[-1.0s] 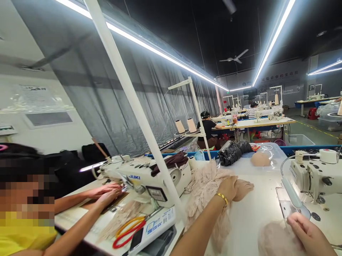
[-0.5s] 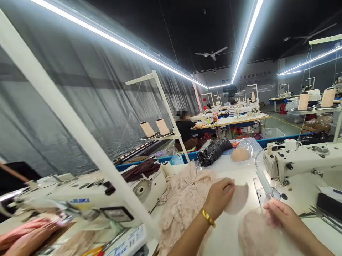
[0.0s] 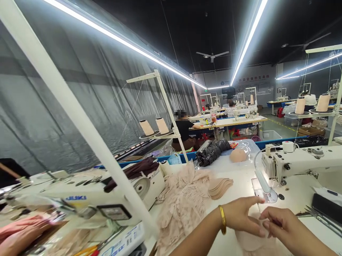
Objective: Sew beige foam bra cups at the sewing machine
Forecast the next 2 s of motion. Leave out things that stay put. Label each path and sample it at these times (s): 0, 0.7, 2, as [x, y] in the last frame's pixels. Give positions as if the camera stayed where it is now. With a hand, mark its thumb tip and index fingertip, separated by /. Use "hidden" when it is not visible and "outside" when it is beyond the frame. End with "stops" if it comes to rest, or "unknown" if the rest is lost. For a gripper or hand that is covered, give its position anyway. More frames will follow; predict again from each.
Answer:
beige foam cup piece: [250, 235] [251, 221] [267, 215]
sheer beige lace piece: [262, 247] [235, 200] [234, 204]
left hand: [264, 240]/[265, 205] [248, 223]/[243, 219] [264, 213]/[263, 213]
right hand: [261, 221]/[262, 231] [263, 212]/[253, 211] [277, 214]/[268, 216]

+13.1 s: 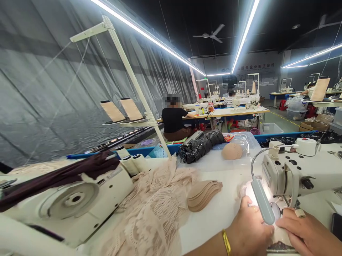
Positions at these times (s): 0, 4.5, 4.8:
beige foam cup piece: [255, 197] [255, 185] [255, 185]
stack of beige foam cup pieces: [232, 151] [236, 149] [232, 161]

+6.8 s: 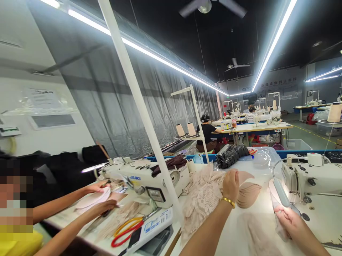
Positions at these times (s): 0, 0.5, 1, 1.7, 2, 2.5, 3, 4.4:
sheer beige lace piece: [266, 233] [270, 253] outside [259, 203] [261, 204] [262, 203] [264, 201] [262, 194]
beige foam cup piece: [243, 178] [265, 227] [265, 246] [283, 231] [285, 228] [286, 227] [289, 227] [287, 224]
left hand: [239, 173]/[240, 174] [254, 211]/[256, 216] [276, 245]/[276, 224] [275, 231]/[276, 232] [281, 227]/[276, 231] [285, 229]/[280, 228] [287, 228]/[281, 225] [282, 213]/[282, 211]
right hand: [275, 211]/[272, 214] [283, 209]/[278, 208] [283, 228]/[275, 216] [286, 227]/[289, 239] [298, 229]/[291, 233] [299, 229]/[291, 233] [300, 227]/[290, 228] [301, 222]/[294, 225]

